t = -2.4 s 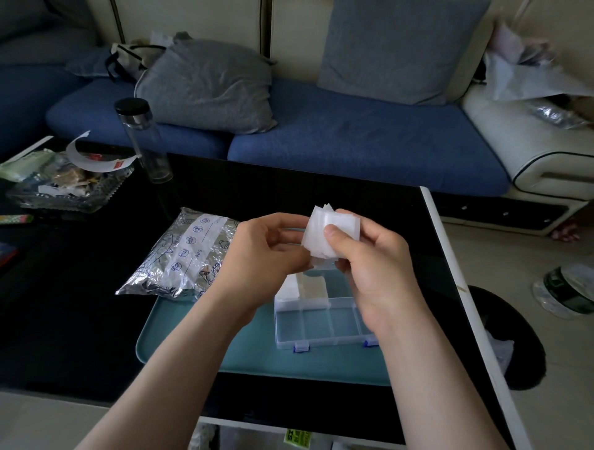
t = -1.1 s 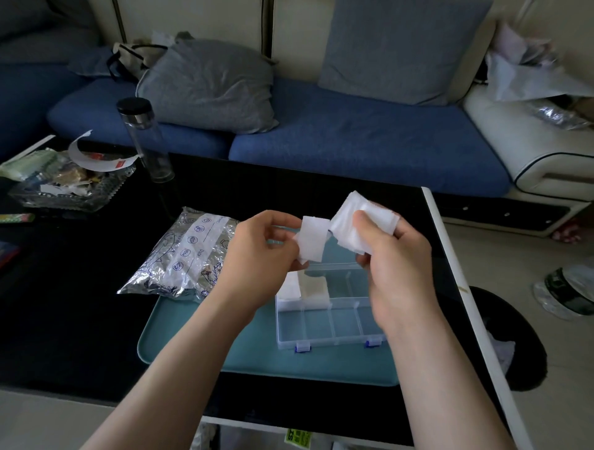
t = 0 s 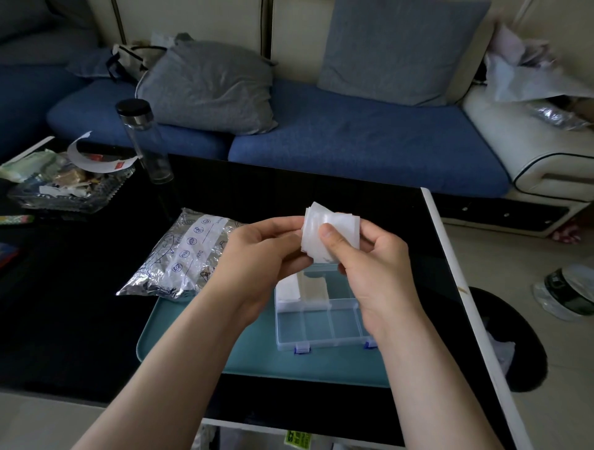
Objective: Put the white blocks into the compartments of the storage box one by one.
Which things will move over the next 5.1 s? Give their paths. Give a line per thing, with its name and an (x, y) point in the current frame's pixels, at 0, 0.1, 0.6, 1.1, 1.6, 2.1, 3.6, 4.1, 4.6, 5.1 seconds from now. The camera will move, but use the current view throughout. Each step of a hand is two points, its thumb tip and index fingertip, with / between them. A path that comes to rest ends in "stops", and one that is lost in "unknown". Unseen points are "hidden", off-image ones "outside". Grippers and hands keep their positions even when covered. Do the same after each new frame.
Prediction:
stack of white square pads: (330, 232) (331, 232) (311, 246) (307, 255) (310, 249) (314, 248) (342, 252) (315, 286) (311, 289) (305, 292)
left hand: (304, 238)/(312, 228) (301, 242)/(316, 232) (315, 245)/(334, 245) (306, 244)/(319, 251) (328, 249)/(332, 266) (305, 217)/(338, 253) (286, 290)/(284, 269) (287, 301)/(294, 291) (287, 306)/(289, 297) (276, 285)/(291, 279)
right hand: (326, 224)/(330, 220) (328, 224)/(329, 223) (290, 264)/(309, 212) (288, 284)/(305, 228) (296, 283)/(306, 220) (293, 277)/(314, 211) (351, 241)/(343, 232) (325, 284)/(330, 271) (322, 287)/(323, 287) (324, 293)/(305, 281)

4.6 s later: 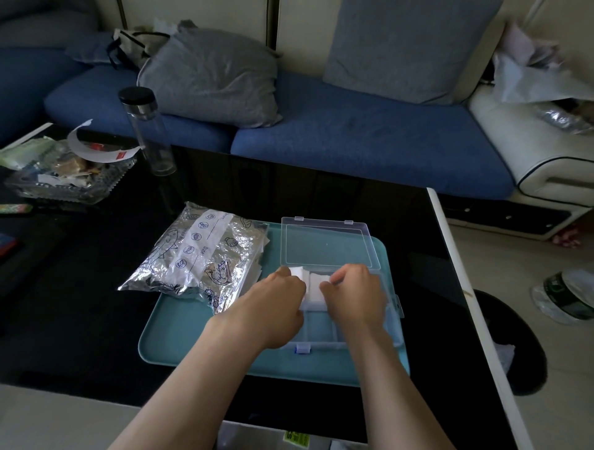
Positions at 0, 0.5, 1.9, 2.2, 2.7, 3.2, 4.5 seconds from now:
thin stack of white square pads: hidden hidden hidden hidden (252, 258) (253, 270) (313, 236)
silver foil bag: (200, 255) (200, 255) (184, 258) (183, 262) (185, 262) (189, 263) (197, 261)
left hand: (293, 306)/(294, 296) (282, 284)/(298, 278) (223, 265)/(212, 256) (214, 267)/(207, 255) (218, 270)/(214, 260) (246, 271)/(231, 249) (304, 231)/(310, 232)
right hand: (328, 287)/(329, 287) (331, 293)/(311, 280) (264, 277)/(257, 281) (254, 278)/(245, 280) (247, 256)/(252, 267) (257, 256)/(256, 264) (329, 249)/(336, 216)

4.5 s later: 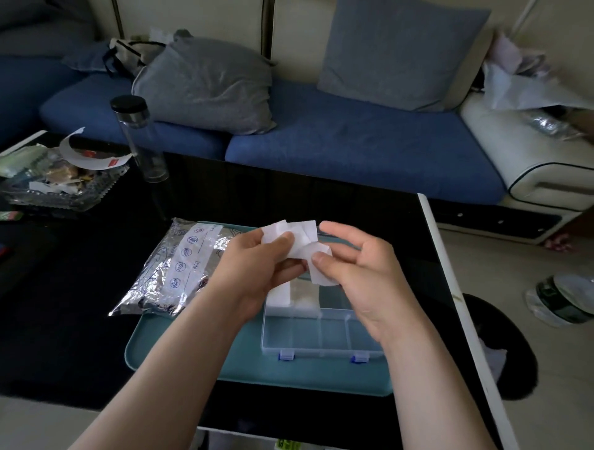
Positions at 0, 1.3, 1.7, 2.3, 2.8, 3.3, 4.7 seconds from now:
thin stack of white square pads: (299, 242) (318, 256) (294, 237) (309, 250) (313, 249) (322, 239) (313, 270)
left hand: (291, 237)/(297, 238) (305, 269)/(327, 250) (279, 251)/(295, 233) (299, 259)/(317, 246) (297, 255)/(316, 245) (298, 248)/(311, 244) (306, 267)/(325, 271)
right hand: (315, 254)/(322, 222) (314, 253)/(332, 221) (349, 258)/(337, 241) (332, 242)/(326, 229) (337, 237)/(329, 235) (345, 228)/(342, 223) (290, 291)/(298, 233)

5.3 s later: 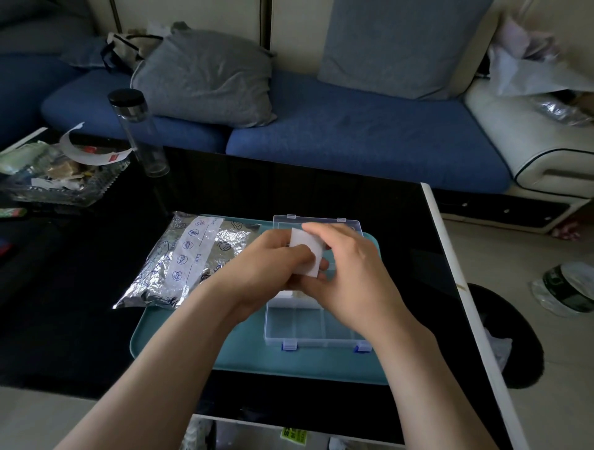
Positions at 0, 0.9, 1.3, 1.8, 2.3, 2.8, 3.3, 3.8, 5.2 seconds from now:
thin stack of white square pads: (307, 251) (306, 248) (303, 244) (301, 244) (303, 249) (305, 251) (303, 255) (325, 276) hidden
silver foil bag: (187, 261) (187, 261) (187, 261) (187, 261) (187, 261) (187, 261) (187, 261) (187, 261) (170, 261)
left hand: (303, 261)/(320, 257) (304, 254)/(320, 250) (304, 254)/(316, 246) (291, 208)/(319, 235) (307, 213)/(325, 240) (305, 217)/(320, 245) (303, 260)/(333, 258) (267, 287)/(284, 278) (215, 255)/(216, 239)
right hand: (293, 273)/(304, 223) (327, 242)/(310, 243) (326, 240)/(314, 244) (328, 240)/(319, 246) (320, 235)/(313, 245) (329, 230)/(320, 227) (311, 247)/(304, 231) (335, 271)/(330, 260) (241, 249)/(243, 259)

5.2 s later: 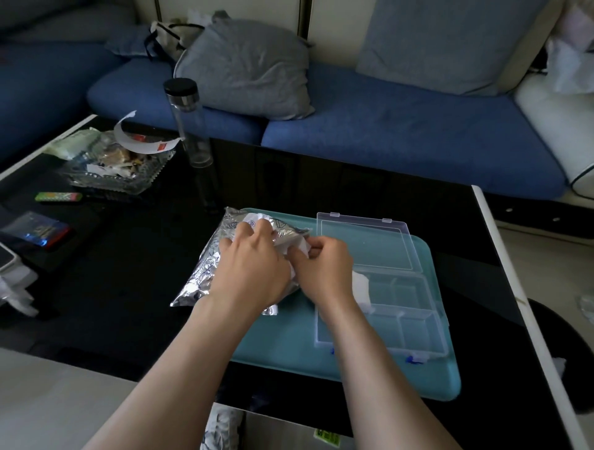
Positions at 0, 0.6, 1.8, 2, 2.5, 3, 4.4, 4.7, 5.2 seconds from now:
loose bunch of white square pads: (295, 249) (291, 243) (318, 236) (323, 239) (361, 245) (384, 234) (369, 243) (380, 256) (375, 260)
silver foil bag: (237, 257) (234, 258) (238, 258) (238, 258) (246, 257) stops
left hand: (275, 253)/(271, 236) (300, 266)/(262, 242) (297, 265)/(271, 231) (305, 278)/(271, 231) (316, 280)/(284, 228) (393, 233)/(380, 234) (377, 241)/(366, 231) (387, 254)/(384, 232) (381, 257)/(391, 238)
right hand: (294, 247)/(297, 258) (290, 253)/(285, 250) (326, 240)/(325, 249) (331, 238)/(332, 247) (383, 251)/(375, 242) (402, 240)/(392, 226) (453, 212)/(444, 217) (438, 211)/(431, 215) (406, 234)/(408, 220)

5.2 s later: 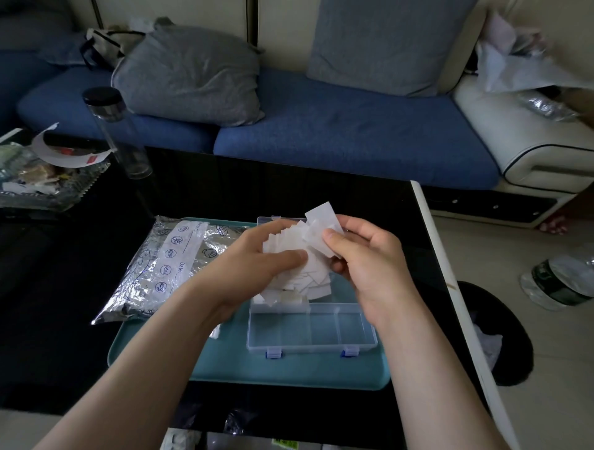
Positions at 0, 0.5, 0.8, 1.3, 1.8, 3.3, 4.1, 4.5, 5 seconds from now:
loose bunch of white square pads: (297, 260) (299, 259) (298, 261) (296, 262) (292, 262) (297, 255) (287, 248) (291, 260) (292, 256)
left hand: (301, 257)/(310, 237) (293, 269)/(303, 245) (289, 269)/(304, 245) (299, 260)/(306, 242) (292, 250)/(301, 239) (296, 246)/(302, 232) (280, 235)/(292, 226) (293, 241)/(304, 233) (285, 258)/(303, 231)
right hand: (326, 232)/(328, 218) (324, 236)/(321, 223) (317, 241)/(315, 231) (314, 238)/(315, 227) (308, 244)/(326, 222) (323, 228)/(322, 223) (336, 219)/(328, 212) (303, 239)/(317, 216) (305, 241)/(315, 219)

